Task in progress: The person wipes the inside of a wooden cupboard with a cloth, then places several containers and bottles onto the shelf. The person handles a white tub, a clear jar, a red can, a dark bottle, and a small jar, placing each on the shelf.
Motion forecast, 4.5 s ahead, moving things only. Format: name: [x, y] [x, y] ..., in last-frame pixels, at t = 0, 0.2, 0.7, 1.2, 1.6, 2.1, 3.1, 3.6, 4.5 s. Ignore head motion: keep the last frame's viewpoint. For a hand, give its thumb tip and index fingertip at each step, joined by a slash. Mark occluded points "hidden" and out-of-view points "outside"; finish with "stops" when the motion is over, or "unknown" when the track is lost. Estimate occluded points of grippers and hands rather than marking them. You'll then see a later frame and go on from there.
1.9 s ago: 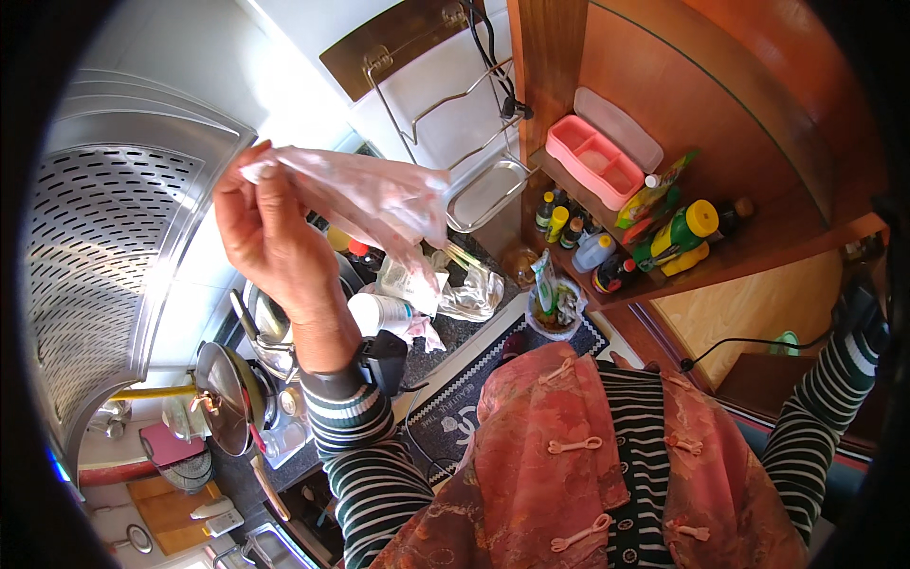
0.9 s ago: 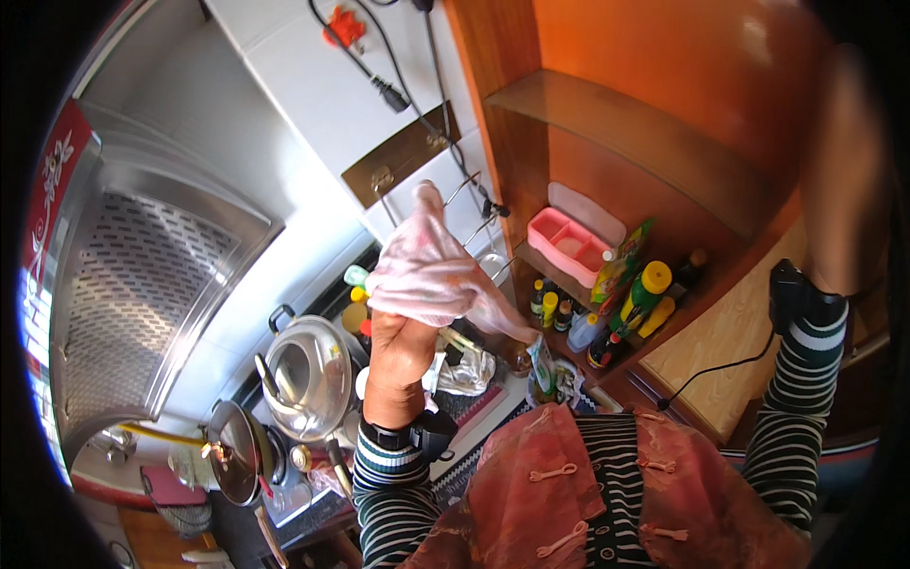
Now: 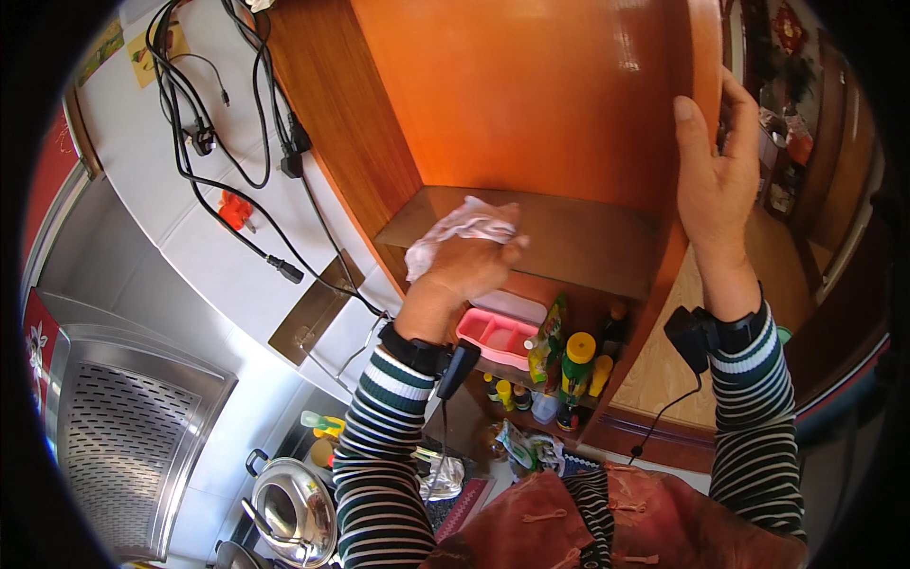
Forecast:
pale pink wiping cloth: [462, 228] [530, 234] [407, 207] [395, 225] [523, 249] [539, 238] [542, 213] [462, 198] [419, 208]
left hand: [519, 246]/[513, 223] [577, 258]/[584, 237] [424, 205]/[434, 195] [417, 213]/[421, 210] [562, 273]/[570, 237] [548, 268]/[576, 236] [570, 237]/[561, 234] [484, 199]/[499, 195] [408, 136]/[412, 147]
right hand: [676, 103]/[704, 67] [683, 103]/[711, 66] [689, 102]/[711, 70] [690, 104]/[709, 73] [681, 95]/[706, 60] [680, 102]/[706, 67] [686, 105]/[714, 71] [682, 107]/[712, 72] [654, 118]/[702, 77]

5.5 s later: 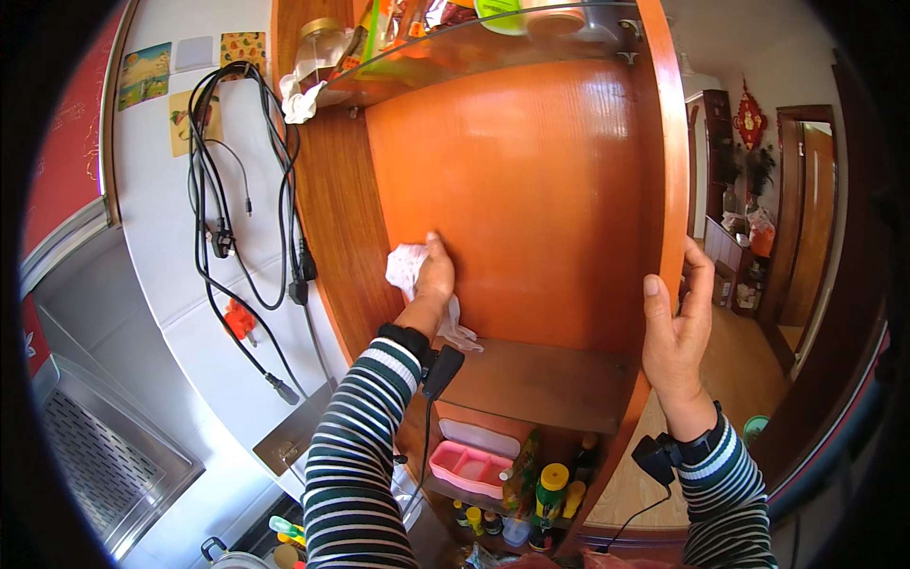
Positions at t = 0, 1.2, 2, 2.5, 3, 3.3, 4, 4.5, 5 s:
pale pink wiping cloth: [412, 273] [414, 213] [596, 163] [581, 346] [569, 254] [562, 308] [587, 228] [622, 315] [620, 351]
left hand: [440, 224]/[440, 243] [449, 183]/[431, 193] [629, 207]/[630, 193] [597, 379]/[607, 364] [553, 245]/[555, 232] [553, 286]/[571, 270] [574, 213]/[587, 199] [623, 304]/[628, 295] [610, 374]/[622, 364]

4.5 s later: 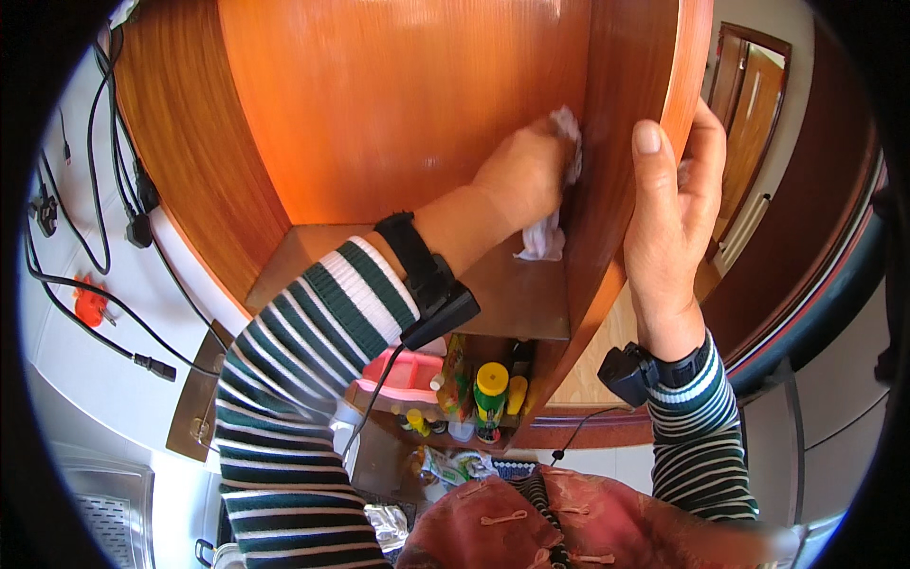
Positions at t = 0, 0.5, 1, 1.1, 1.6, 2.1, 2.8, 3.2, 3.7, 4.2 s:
pale pink wiping cloth: [556, 185] [554, 229] [559, 279] [560, 288] [420, 279] [262, 271] [353, 265] [545, 288] [337, 291] [367, 398]
left hand: [557, 172]/[563, 161] [544, 258]/[557, 245] [541, 338]/[553, 315] [535, 342]/[548, 318] [405, 333]/[415, 300] [270, 305]/[269, 277] [351, 310]/[367, 269] [565, 338]/[554, 317] [344, 325]/[333, 304] [366, 402]/[355, 386]
right hand: [632, 129]/[663, 87] [639, 120]/[653, 78] [642, 122]/[655, 83] [645, 123]/[657, 88] [643, 115]/[658, 83] [640, 114]/[652, 88] [638, 107]/[652, 67] [625, 96]/[640, 71] [632, 92]/[647, 69] [636, 92]/[650, 60]

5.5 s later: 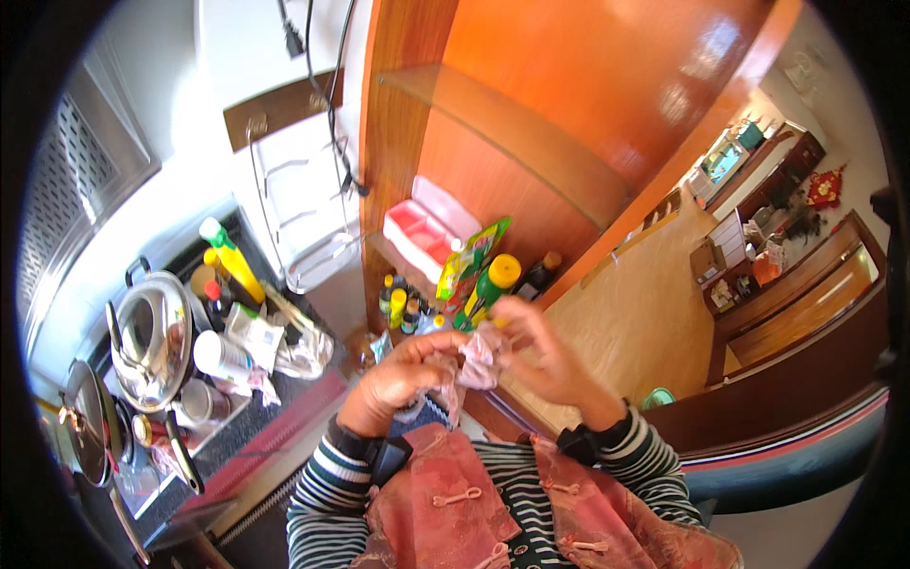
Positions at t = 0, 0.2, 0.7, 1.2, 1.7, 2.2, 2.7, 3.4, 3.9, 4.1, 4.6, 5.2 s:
pale pink wiping cloth: [472, 363] [472, 373] [486, 334] [526, 323] [617, 199] [718, 76] [746, 45] hidden [666, 164] [617, 256] [642, 196] [615, 203]
left hand: [447, 377]/[473, 348] [449, 373]/[473, 349] [435, 378]/[455, 337] [438, 352]/[452, 344] [538, 244]/[548, 201] [590, 236]/[588, 198] [583, 234]/[589, 201] [591, 240]/[593, 209] [595, 246]/[589, 212] [598, 243]/[586, 205] [593, 227]/[590, 182] [602, 228]/[587, 180]
right hand: [505, 353]/[502, 311] [487, 359]/[480, 343] [516, 295]/[509, 311] [592, 293]/[581, 277] [608, 238]/[629, 202] [698, 101]/[724, 73] [720, 73]/[745, 36] unknown

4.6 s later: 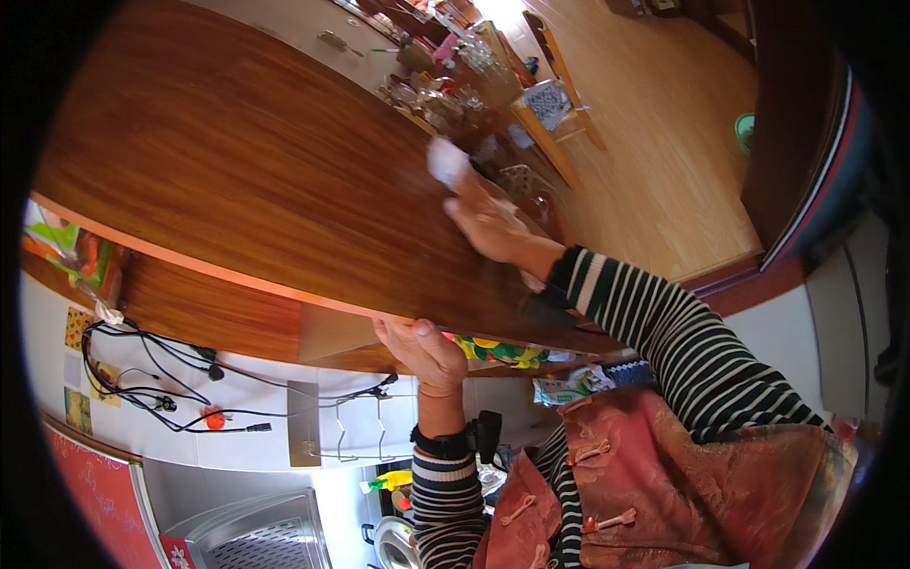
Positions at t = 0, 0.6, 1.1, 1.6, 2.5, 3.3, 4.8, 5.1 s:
pale pink wiping cloth: [451, 165] [467, 173] [563, 279] [568, 353] [474, 476] [482, 485] [480, 456] [454, 482]
white plastic tub: [445, 527] [445, 527] [445, 527] [445, 527] [445, 527] [445, 527] [436, 521] [448, 509]
left hand: [421, 323]/[394, 279] [417, 326]/[389, 285] [422, 322]/[410, 282] [424, 314]/[406, 282] [472, 497]/[479, 503] [464, 506]/[472, 507] [462, 510]/[431, 522] [481, 502]/[438, 489]
right hand: [449, 213]/[450, 169] [470, 218]/[471, 188] [559, 287]/[553, 286] [565, 356]/[556, 351] [475, 460]/[449, 456] [468, 462]/[461, 460] [474, 463]/[464, 463] [454, 492]/[435, 491]

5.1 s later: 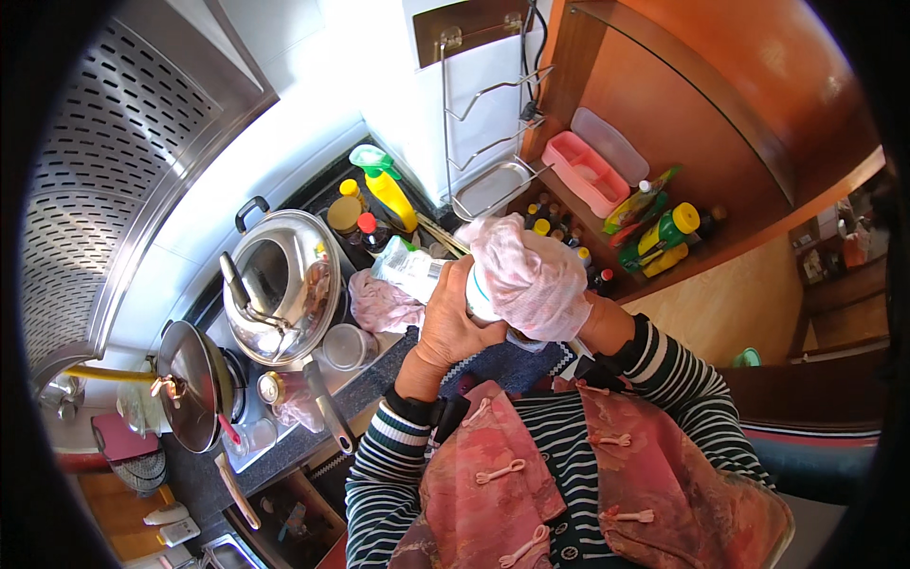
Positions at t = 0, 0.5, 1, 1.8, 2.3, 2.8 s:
pale pink wiping cloth: [529, 276] [558, 275] [593, 276] [610, 265] [658, 272] [670, 283]
white plastic tub: [482, 294] [531, 319] [528, 284] [574, 276] [610, 249] [688, 232]
left hand: [504, 321]/[478, 258] [534, 354]/[526, 288] [537, 323]/[501, 248] [581, 308]/[571, 240] [624, 289]/[580, 225] [679, 271]/[646, 185]
right hand: [503, 283]/[489, 259] [528, 291]/[530, 282] [566, 280]/[567, 275] [577, 278]/[574, 244] [642, 269]/[620, 224] [633, 279]/[642, 244]

